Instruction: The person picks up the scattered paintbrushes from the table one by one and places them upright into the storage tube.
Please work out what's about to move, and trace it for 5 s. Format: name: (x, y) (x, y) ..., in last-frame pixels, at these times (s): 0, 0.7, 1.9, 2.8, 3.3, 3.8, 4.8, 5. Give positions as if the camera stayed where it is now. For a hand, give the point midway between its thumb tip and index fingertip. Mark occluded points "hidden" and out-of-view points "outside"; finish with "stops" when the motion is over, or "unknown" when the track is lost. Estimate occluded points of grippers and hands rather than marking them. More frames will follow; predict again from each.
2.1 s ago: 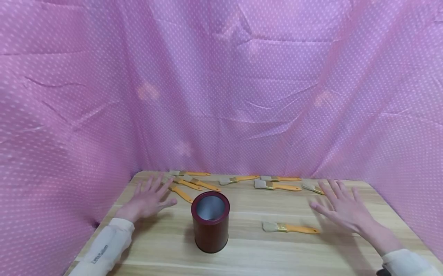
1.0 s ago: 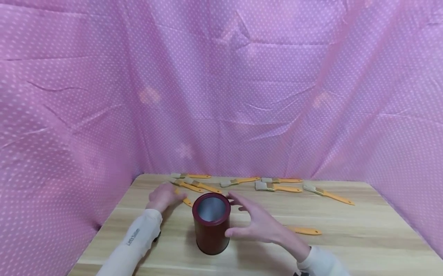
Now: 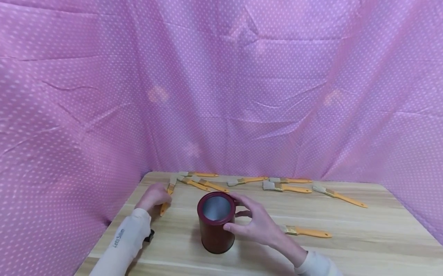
dark red storage tube: (217, 222) (217, 219) (222, 207) (238, 213) stops
orange-handled paintbrush: (169, 195) (178, 176) (242, 204) stops
orange-handled paintbrush: (192, 183) (192, 183) (192, 183) (193, 189) (178, 197) (173, 195) (173, 186) (182, 179)
left hand: (164, 202) (175, 182) (202, 172) (189, 192) (173, 196) (169, 197) (170, 188) (180, 182)
right hand: (223, 209) (222, 206) (227, 194) (243, 200) stops

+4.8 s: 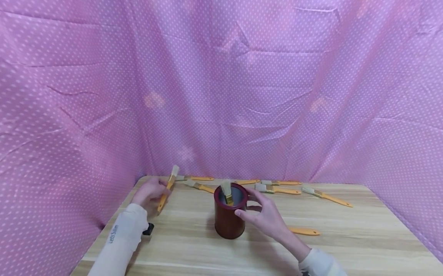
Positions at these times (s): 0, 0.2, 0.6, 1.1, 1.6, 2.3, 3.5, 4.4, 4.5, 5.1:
dark red storage tube: (230, 212) (230, 211) (229, 211) (229, 210) (234, 207) (239, 211) (238, 209) stops
orange-handled paintbrush: (168, 189) (178, 182) (202, 170) (218, 173) (232, 197) stops
orange-handled paintbrush: (203, 187) (203, 187) (203, 187) (203, 187) (203, 187) (209, 191) (194, 197) (204, 182) (206, 176) (221, 163)
left hand: (165, 191) (176, 185) (200, 174) (216, 173) (207, 169) (201, 190) (191, 197) (201, 182) (203, 177) (218, 166)

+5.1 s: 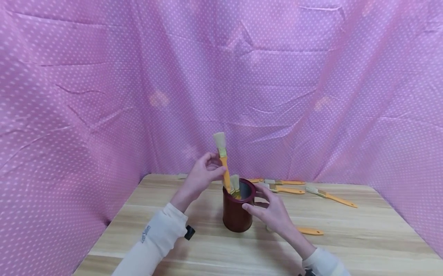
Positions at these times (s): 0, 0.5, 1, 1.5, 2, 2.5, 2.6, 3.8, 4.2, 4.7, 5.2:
orange-handled paintbrush: (224, 162) (228, 170) (248, 193) stops
orange-handled paintbrush: (197, 177) (197, 177) (197, 177) (197, 177) (197, 178) (202, 190) (202, 190) (205, 176) (215, 159) (225, 165) (236, 193)
left hand: (222, 164) (225, 168) (219, 161) (211, 173) (212, 185) (206, 189) (203, 190) (203, 180) (213, 163) (224, 169) (227, 169)

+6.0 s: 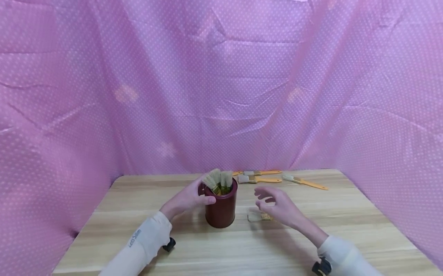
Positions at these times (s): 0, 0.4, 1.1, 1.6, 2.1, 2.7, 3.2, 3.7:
orange-handled paintbrush: (271, 217) (271, 217) (274, 219) (267, 208) (253, 183) (229, 162) (213, 177) (212, 190)
right hand: (251, 197) (272, 212) (277, 220) (267, 211) (251, 191) (227, 172) (213, 182) (213, 183)

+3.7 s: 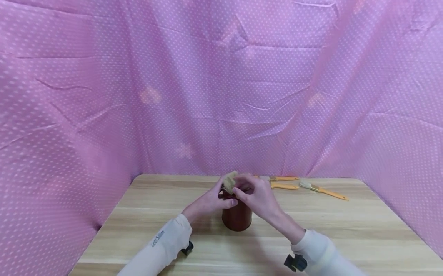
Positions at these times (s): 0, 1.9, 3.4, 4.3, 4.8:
orange-handled paintbrush: (323, 191) hidden (287, 181) (242, 166) (234, 179)

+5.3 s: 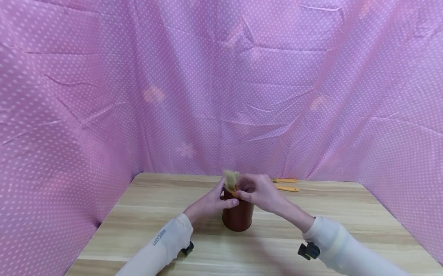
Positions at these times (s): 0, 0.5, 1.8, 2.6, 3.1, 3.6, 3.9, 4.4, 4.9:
orange-handled paintbrush: (280, 180) hidden (290, 183) (301, 192) (283, 175) (264, 155) (251, 167) (240, 192) hidden
right hand: (233, 190) (248, 175) (287, 184) (299, 192) (282, 177) (260, 160) (248, 170) (245, 174) (267, 176)

